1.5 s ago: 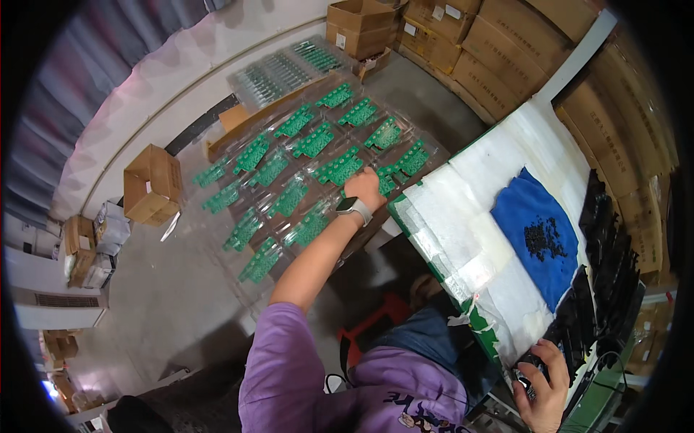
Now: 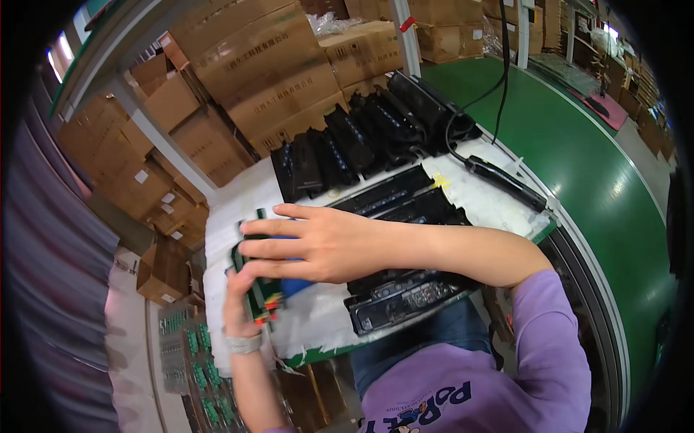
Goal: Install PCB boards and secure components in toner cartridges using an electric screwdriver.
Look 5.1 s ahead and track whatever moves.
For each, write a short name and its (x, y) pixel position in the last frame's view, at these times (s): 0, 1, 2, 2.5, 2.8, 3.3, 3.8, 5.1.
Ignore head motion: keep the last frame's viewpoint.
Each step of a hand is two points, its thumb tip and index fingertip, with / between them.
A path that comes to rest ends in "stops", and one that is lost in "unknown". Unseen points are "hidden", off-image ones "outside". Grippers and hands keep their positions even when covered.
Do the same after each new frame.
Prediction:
green circuit board: (264, 265) (369, 201) (370, 194) stops
green circuit board: (258, 271) (307, 207) (317, 207) (348, 231) (385, 224) (387, 229) (388, 231) (386, 219)
green circuit board: (252, 275) (298, 207) (304, 207) (319, 211) (313, 213) (316, 215) (318, 215) (405, 250)
green circuit board: (245, 277) (289, 193) (292, 189) (301, 192) (292, 198) (293, 199) (295, 199) (326, 219)
left hand: (245, 272)/(251, 246) (289, 192)/(320, 185) (298, 185)/(333, 183) (305, 187)/(341, 187) (297, 194)/(328, 188) (297, 196)/(328, 189) (301, 196)/(332, 189) (312, 191)/(333, 194)
right hand: (296, 269)/(261, 266) (380, 182)/(377, 181) (368, 194)/(354, 182) (367, 208)/(362, 203) (396, 211)/(383, 205) (397, 214)/(382, 211) (401, 223)/(382, 202) (436, 237)/(429, 231)

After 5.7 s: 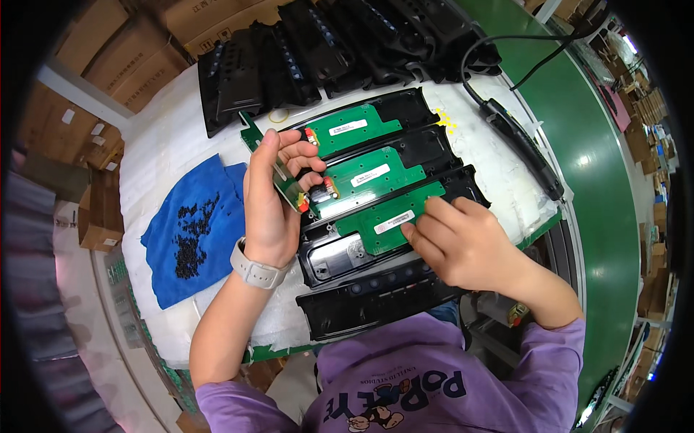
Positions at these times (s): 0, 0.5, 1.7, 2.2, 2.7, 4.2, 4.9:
green circuit board: (280, 173) (283, 172) (298, 181) (400, 307) (397, 288) stops
left hand: (263, 132)/(304, 135) (272, 132)/(309, 137) (341, 182)/(334, 150) (296, 146)/(336, 150) (306, 153)/(334, 152) (150, 234)/(159, 243) (156, 255)/(152, 263)
right hand: (429, 243)/(418, 228) (422, 245)/(417, 234) (371, 241)/(357, 216) (449, 314)/(435, 313) (435, 307)/(431, 288) (274, 237)/(251, 210) (215, 199)/(218, 190)

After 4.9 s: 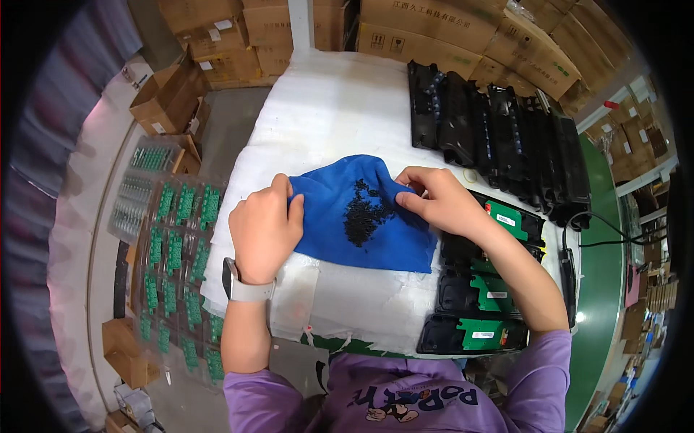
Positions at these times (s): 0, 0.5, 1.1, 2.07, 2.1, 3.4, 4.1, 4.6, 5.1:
blue cloth with screws: (363, 214) (360, 213) (384, 203) stops
black electric screwdriver: (568, 287) (568, 287) (568, 287) (618, 218) (619, 201) (582, 204) (580, 189) (575, 174) (584, 194)
left hand: (296, 198)/(283, 201) (284, 197)/(275, 195) (362, 214)/(360, 211) (493, 218)/(495, 228) (498, 221)/(499, 229) (491, 237)/(488, 233) (463, 205)/(462, 206) (468, 206)/(469, 202) (487, 237)/(491, 226)
right hand: (403, 199)/(403, 192) (429, 200)/(420, 178) (532, 269)/(537, 263) (647, 212)/(615, 172) (647, 193)/(609, 150) (628, 197)/(598, 167) (599, 201)/(565, 168) (584, 179)/(553, 154) (630, 196)/(600, 160)

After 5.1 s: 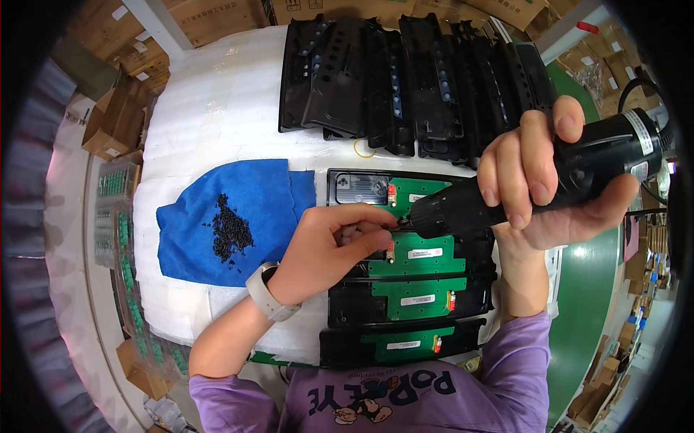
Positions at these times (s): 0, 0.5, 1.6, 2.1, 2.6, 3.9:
black electric screwdriver: (537, 179) (547, 199) (539, 134) (524, 127) (541, 149) (578, 229)
right hand: (636, 192)/(568, 111) (637, 239)/(578, 149) (487, 131)/(454, 97) (453, 120)/(450, 108) (418, 168)/(425, 132) (491, 207)/(469, 150)

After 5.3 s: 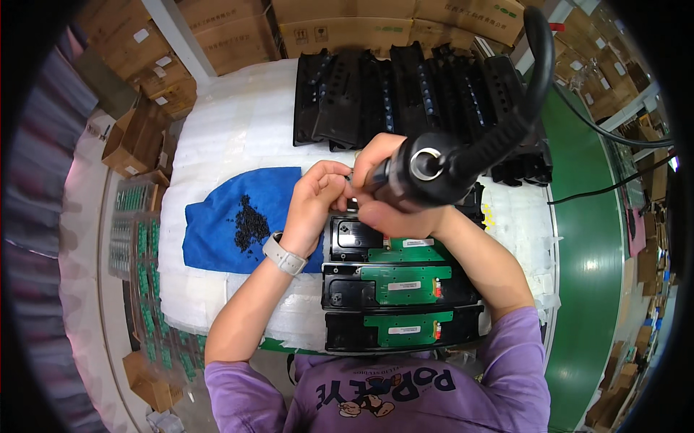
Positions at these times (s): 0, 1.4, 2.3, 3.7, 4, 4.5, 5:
black electric screwdriver: (412, 175) (487, 138) (464, 152) (499, 122) (495, 121) (480, 116) (475, 126)
left hand: (344, 175)/(349, 171) (325, 174)/(338, 167) (351, 182)/(344, 178) (332, 193)/(328, 174) (333, 182)/(337, 173) (333, 172)/(344, 175) (333, 176)/(340, 174)
right hand: (358, 209)/(364, 182) (456, 148)/(440, 129) (410, 179)/(416, 157) (483, 110)/(466, 103) (473, 111)/(458, 106) (443, 121)/(445, 125) (439, 134)/(443, 131)

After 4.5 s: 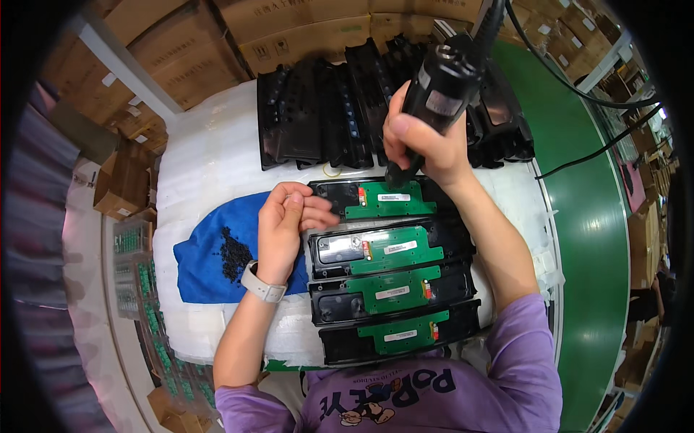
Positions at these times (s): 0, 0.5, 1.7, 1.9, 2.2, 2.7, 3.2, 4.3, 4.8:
black electric screwdriver: (434, 106) (430, 119) (523, 364) (526, 360) (534, 308) (515, 181) (505, 172) (450, 152) (434, 178)
left hand: (301, 191)/(313, 191) (304, 193)/(311, 190) (312, 196)/(322, 205) (316, 199)/(325, 208) (321, 207)/(324, 205) (354, 243)/(361, 237) (356, 240)/(356, 231) (360, 236)/(357, 213) (360, 232)/(356, 213)
right hand: (392, 121)/(398, 124) (390, 136)/(397, 131) (586, 431)/outside (589, 432)/outside (622, 357)/(611, 347) (593, 192)/(515, 134) (565, 182)/(486, 134) (396, 193)/(391, 161) (377, 219)/(385, 199)

